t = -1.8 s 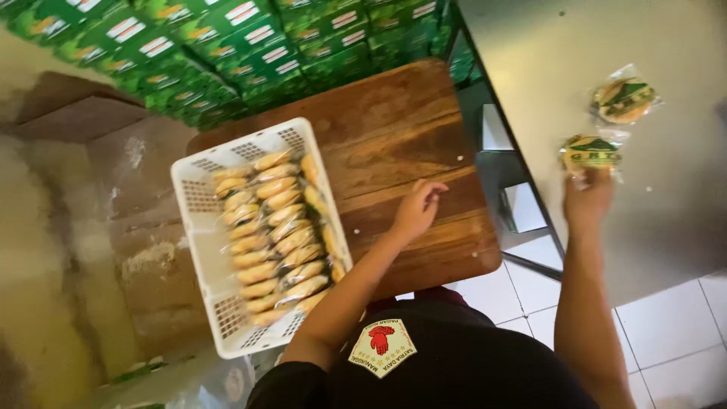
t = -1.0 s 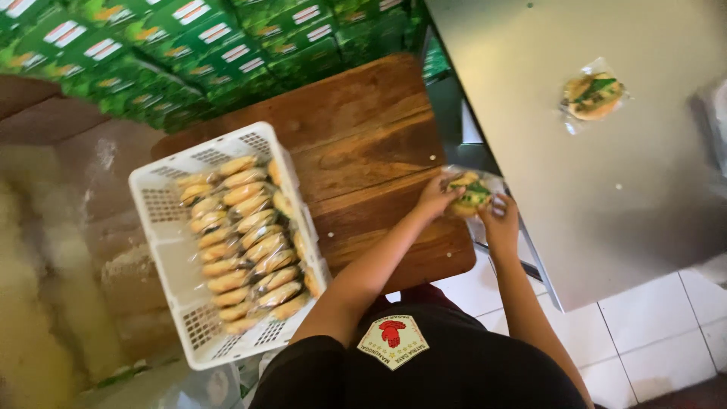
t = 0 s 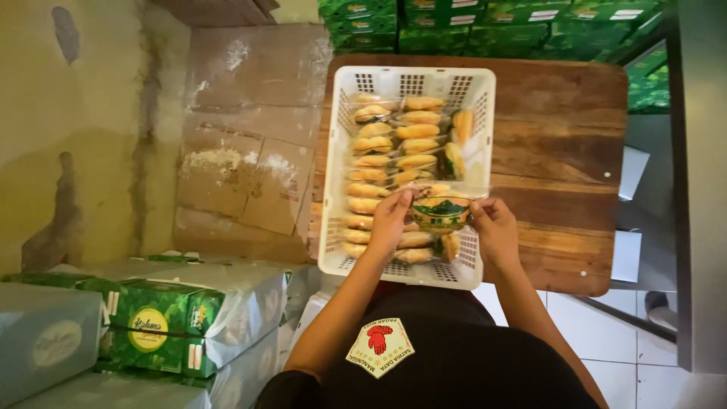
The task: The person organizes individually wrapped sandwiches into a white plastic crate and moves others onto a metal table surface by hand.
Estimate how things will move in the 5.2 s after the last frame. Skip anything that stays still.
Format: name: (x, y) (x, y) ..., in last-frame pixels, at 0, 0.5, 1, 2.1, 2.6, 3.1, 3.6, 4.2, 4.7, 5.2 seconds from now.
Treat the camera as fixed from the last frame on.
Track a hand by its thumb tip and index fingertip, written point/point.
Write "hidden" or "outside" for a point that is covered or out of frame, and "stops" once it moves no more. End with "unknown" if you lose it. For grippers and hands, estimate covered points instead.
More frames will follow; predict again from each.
wrapped yellow sandwich bun: (440, 211) (406, 200) (375, 113) (366, 106) stops
wrapped orange sandwich bun: hidden hidden hidden hidden hidden outside outside outside outside (479, 178)
left hand: (410, 194)/(418, 195) (379, 196)/(383, 187) (377, 236)/(386, 226) (374, 235)/(380, 231) (378, 232)/(379, 234) (405, 198)/(400, 191) (474, 205)/(454, 186) (473, 206)/(448, 188) (470, 207)/(452, 199) (462, 188)/(448, 174)
right hand: (473, 202)/(474, 206) (436, 194)/(437, 198) (404, 111)/(407, 105) (371, 123)/(375, 121) (460, 184)/(455, 173) (718, 239)/outside outside outside outside (491, 191)/(495, 177)

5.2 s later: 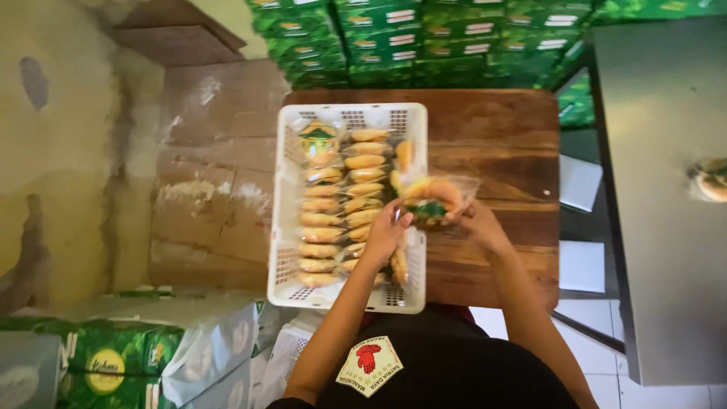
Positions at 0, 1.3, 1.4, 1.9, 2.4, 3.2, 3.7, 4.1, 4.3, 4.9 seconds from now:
wrapped orange sandwich bun: (432, 202) (335, 173) (332, 170) (322, 174) (325, 163) (316, 172) stops
left hand: (413, 214)/(403, 200) (289, 249)/(279, 226) (291, 247)/(281, 225) (294, 245)/(285, 226) (290, 245)/(280, 226) (293, 246)/(283, 230) (292, 239)/(282, 232) (297, 224)/(272, 210) (378, 193)/(359, 177) (448, 181)/(430, 156)
right hand: (440, 216)/(444, 201) (339, 179)/(366, 170) (338, 179)/(352, 167) (333, 178)/(353, 167) (316, 208)/(316, 192) (321, 184)/(318, 154) (415, 226)/(428, 218) (443, 257)/(440, 244) (506, 231)/(505, 222) outside

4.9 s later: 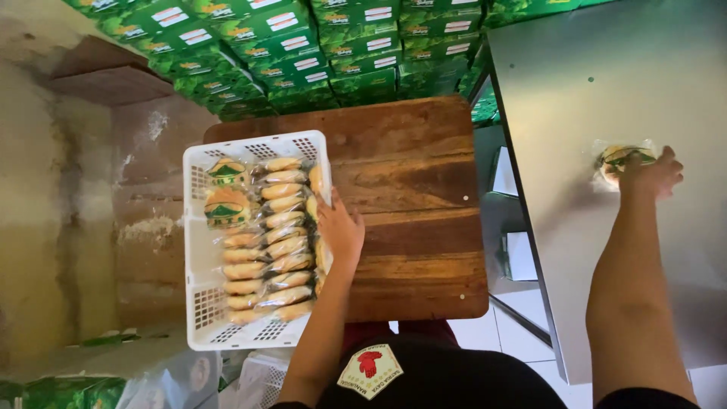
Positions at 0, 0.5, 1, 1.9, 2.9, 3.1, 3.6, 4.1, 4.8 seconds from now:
wrapped yellow sandwich bun: (625, 164) (561, 188) (497, 221) (471, 224) (228, 247) (223, 246) (218, 250) stops
left hand: (355, 210)/(331, 189) (382, 215)/(384, 192) (458, 246)/(440, 229) (421, 264)/(422, 248) (230, 260)/(200, 244) (239, 268)/(215, 248) (246, 273)/(229, 249) (287, 257)/(277, 228) (465, 204)/(470, 178)
right hand: (639, 160)/(666, 150) (564, 189)/(590, 184) (495, 238)/(497, 235) (498, 234)/(492, 233) (252, 259)/(267, 249) (248, 262)/(258, 240) (270, 273)/(267, 254) (368, 262)/(366, 247) (547, 217)/(550, 207)

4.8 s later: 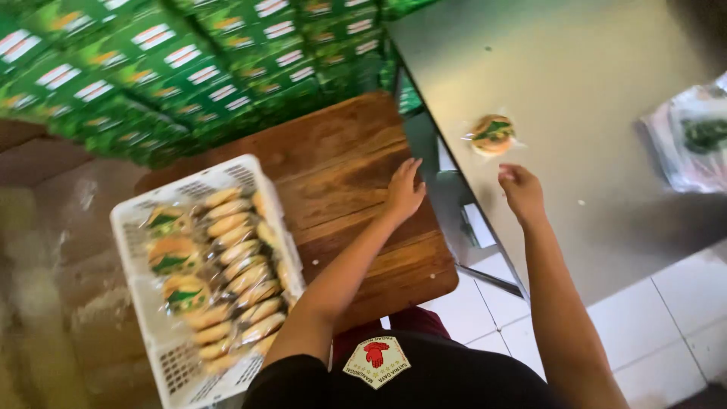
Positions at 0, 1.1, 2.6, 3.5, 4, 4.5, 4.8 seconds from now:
wrapped orange sandwich bun: (493, 134) (429, 167) (210, 331) (193, 340) (200, 337) stops
left hand: (423, 185)/(421, 159) (426, 169)/(413, 157) (211, 349)/(173, 347) (237, 327)/(212, 307) (316, 283)/(300, 255) (425, 193)/(415, 170) (446, 149)/(431, 134)
right hand: (500, 177)/(500, 167) (455, 168)/(457, 164) (240, 321)/(246, 313) (260, 309)/(256, 296) (351, 257)/(347, 246) (475, 199)/(471, 192) (469, 203)/(465, 198)

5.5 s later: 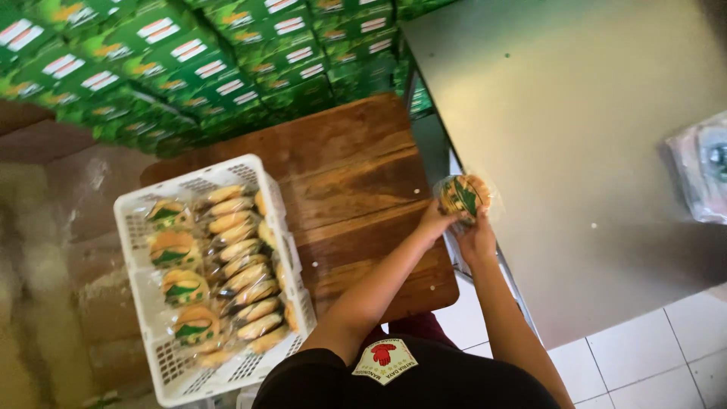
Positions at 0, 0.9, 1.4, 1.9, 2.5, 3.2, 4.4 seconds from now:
wrapped orange sandwich bun: (174, 250) (174, 250) (174, 250) (174, 250) (174, 250) (186, 250) (158, 265)
wrapped orange sandwich bun: (465, 197) (278, 281) (214, 353) (194, 364) (186, 359) stops
left hand: (475, 214)/(456, 199) (260, 304)/(259, 290) (199, 377)/(203, 365) (190, 361)/(184, 352) (202, 304)/(186, 286) (186, 237)/(188, 238) (169, 278)/(154, 253)
right hand: (486, 204)/(467, 197) (304, 263)/(315, 266) (240, 335)/(251, 326) (237, 341)/(239, 327) (234, 341)/(238, 324) (239, 339)/(239, 325) (231, 328)/(228, 317)

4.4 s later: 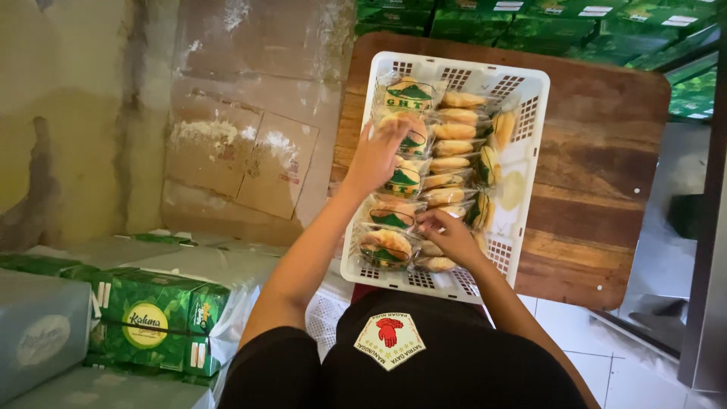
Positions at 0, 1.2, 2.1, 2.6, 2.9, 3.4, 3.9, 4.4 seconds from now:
wrapped orange sandwich bun: hidden hidden outside outside outside outside (623, 166) (496, 141)
left hand: (392, 152)/(409, 119) (412, 131)/(413, 113) (610, 174)/(633, 175) (706, 234)/(722, 229) outside outside (584, 171)/(570, 145) (427, 88)/(421, 69)
right hand: (420, 232)/(418, 220) (433, 252)/(429, 241) (675, 282)/(674, 271) outside outside outside (620, 178)/(631, 167) (501, 151)/(514, 139)

